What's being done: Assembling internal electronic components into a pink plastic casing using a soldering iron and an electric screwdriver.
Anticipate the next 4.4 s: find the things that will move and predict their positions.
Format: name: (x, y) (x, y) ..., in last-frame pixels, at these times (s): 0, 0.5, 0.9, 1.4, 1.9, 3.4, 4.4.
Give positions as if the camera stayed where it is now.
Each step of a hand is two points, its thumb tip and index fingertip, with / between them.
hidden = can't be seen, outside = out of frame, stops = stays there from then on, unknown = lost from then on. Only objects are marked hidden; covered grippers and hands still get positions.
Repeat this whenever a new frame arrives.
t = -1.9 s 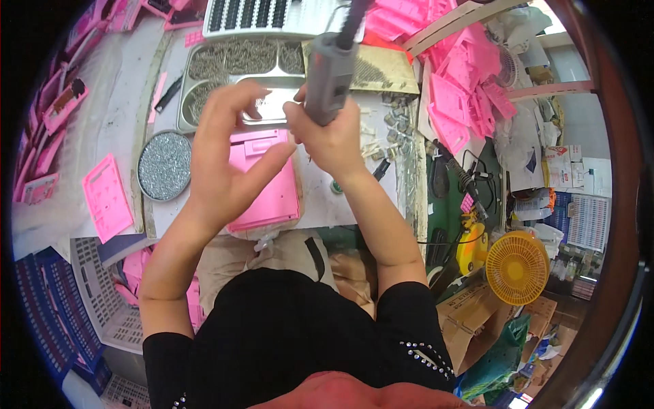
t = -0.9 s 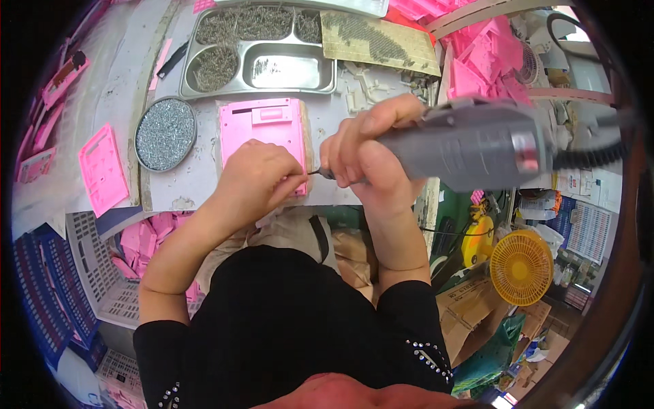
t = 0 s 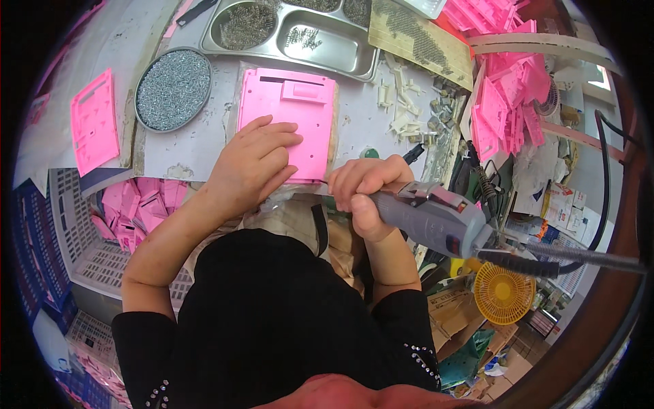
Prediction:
grey electric screwdriver: (424, 217) (442, 206) (467, 185) (474, 21) stops
left hand: (289, 168)/(276, 165) (285, 168)/(272, 167) (276, 162)/(263, 162) (246, 186)/(233, 189) (260, 205)/(246, 206) (248, 191)/(239, 194) (241, 183)/(236, 177)
right hand: (349, 197)/(368, 182) (364, 196)/(379, 167) (391, 169)/(410, 137) (272, 184)/(252, 137) (262, 177)/(241, 158) (260, 175)/(244, 166) (264, 184)/(241, 140)

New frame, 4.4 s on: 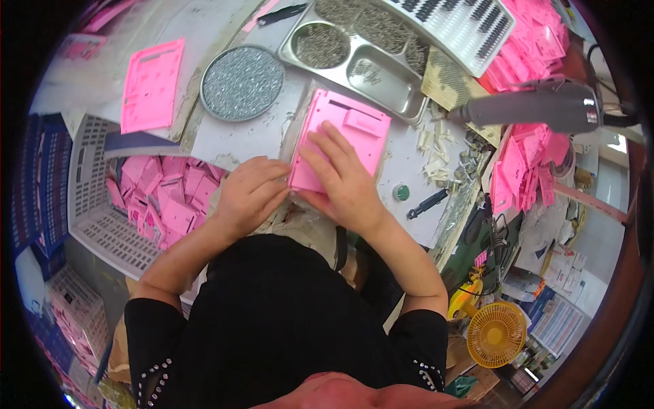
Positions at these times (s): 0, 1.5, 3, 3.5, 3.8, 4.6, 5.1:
grey electric screwdriver: (531, 107) (452, 56) (486, 232) (507, 245) (531, 183) hidden hidden
left hand: (286, 188)/(284, 182) (331, 162)/(330, 157) (344, 163)/(344, 154) (361, 197)/(356, 191) (328, 179)/(322, 178) (293, 162)/(284, 172) (296, 160)/(289, 171)
right hand: (307, 195)/(301, 150) (466, 20)/(442, 7) (419, 215)/(430, 204) (447, 236)/(456, 208) (464, 153)/(473, 134) (347, 206)/(371, 183) (347, 204)/(367, 179)

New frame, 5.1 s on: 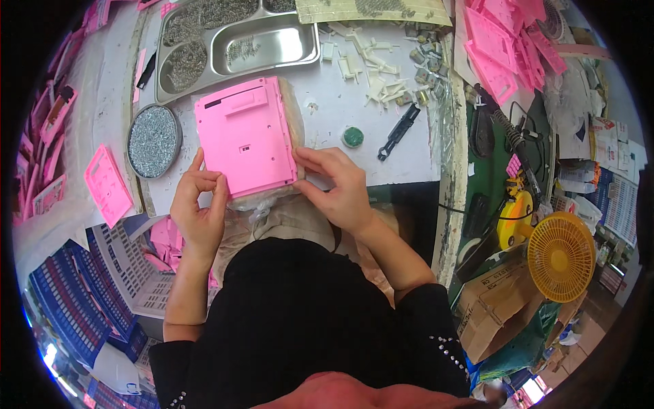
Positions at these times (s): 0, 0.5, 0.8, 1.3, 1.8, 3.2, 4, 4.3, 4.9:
grey electric screwdriver: hidden (323, 1) (323, 1) outside (283, 9) (407, 230) (353, 229) (353, 171) (344, 118)
left hand: (219, 175)/(216, 189) (230, 175)/(222, 189) (232, 173)/(223, 183) (257, 187)/(246, 198) (220, 130)/(188, 156) (279, 192)/(261, 200) (253, 152)/(247, 149) (255, 154)/(253, 139) (256, 156)/(253, 142)
right hand: (298, 183)/(299, 148) (306, 185)/(299, 165) (337, 140)/(336, 110) (216, 49)/(204, 12) (235, 70)/(253, 38) (256, 243)/(276, 164) (278, 196)/(283, 190) (266, 164)/(286, 165) (251, 132)/(263, 116)

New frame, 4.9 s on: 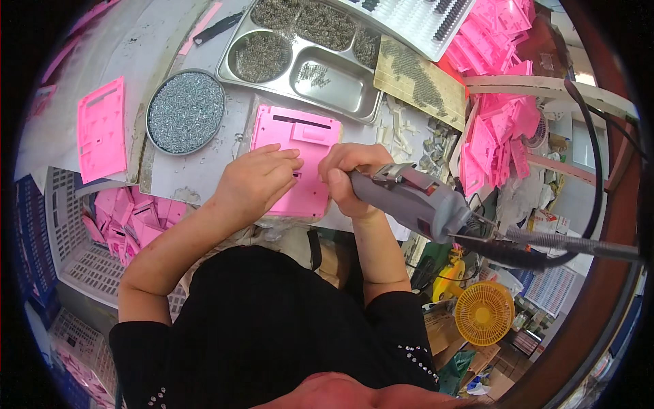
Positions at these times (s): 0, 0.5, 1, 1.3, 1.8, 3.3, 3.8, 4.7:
grey electric screwdriver: (409, 200) (453, 199) (437, 194) (404, 195) (415, 117) (383, 85) (355, 75) (373, 157)
left hand: (291, 181)/(297, 169) (291, 181)/(291, 174) (301, 182)/(296, 182) (300, 181)/(296, 180) (300, 183)/(299, 184) (243, 142)/(236, 137) (237, 139)/(230, 138) (259, 160)/(255, 154)
right hand: (324, 170)/(342, 163) (373, 183)/(387, 150) (349, 173)/(367, 152) (325, 169)/(338, 165) (335, 104)/(350, 95) (287, 90)/(300, 63) (269, 86)/(283, 74) (268, 166)/(277, 117)

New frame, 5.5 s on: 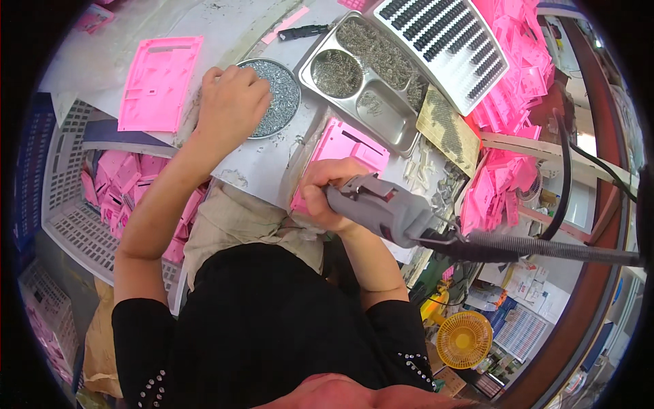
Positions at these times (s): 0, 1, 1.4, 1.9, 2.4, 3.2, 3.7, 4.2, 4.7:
grey electric screwdriver: (380, 210) (429, 241) (371, 236) (490, 197) (434, 185) (446, 186) (431, 172) (429, 232) (467, 215)
left hand: (265, 96)/(261, 93) (295, 211)/(302, 206) (288, 194)/(304, 182) (300, 189)/(325, 180) (323, 194)/(347, 182) unknown
right hand: (299, 190)/(309, 178) (355, 240)/(363, 208) (294, 216)/(305, 214) (448, 196)/(462, 169) (410, 181)/(425, 164) (418, 170)/(430, 154) (405, 164)/(421, 150) (391, 217)/(404, 199) (436, 208)/(451, 185)

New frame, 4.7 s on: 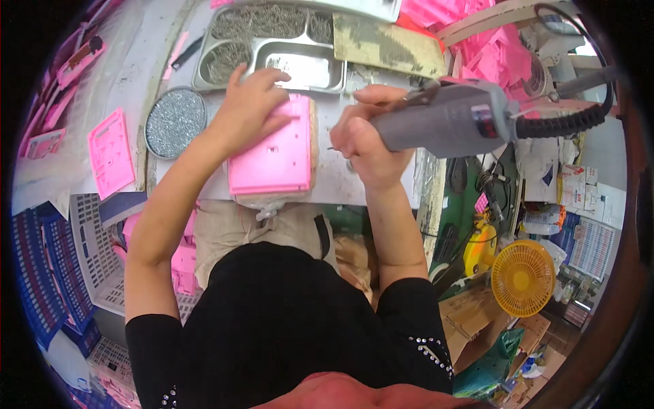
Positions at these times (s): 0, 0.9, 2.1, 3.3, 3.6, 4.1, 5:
grey electric screwdriver: (441, 121) (435, 89) hidden (417, 2) stops
open pink casing with circuit board: (80, 59) (76, 63) (272, 144) stops
left hand: (281, 112)/(284, 92) (86, 80)/(82, 71) (108, 169)/(88, 168) (242, 200)/(240, 192) (259, 209)/(272, 197) (234, 209)/(231, 206) (243, 205)/(243, 196)
right hand: (348, 122)/(357, 87) (366, 97)/(382, 65) (300, 122)/(320, 127) (359, 141)/(358, 128) (293, 188)/(287, 176) (256, 199)/(247, 181) (389, 98)/(391, 93)

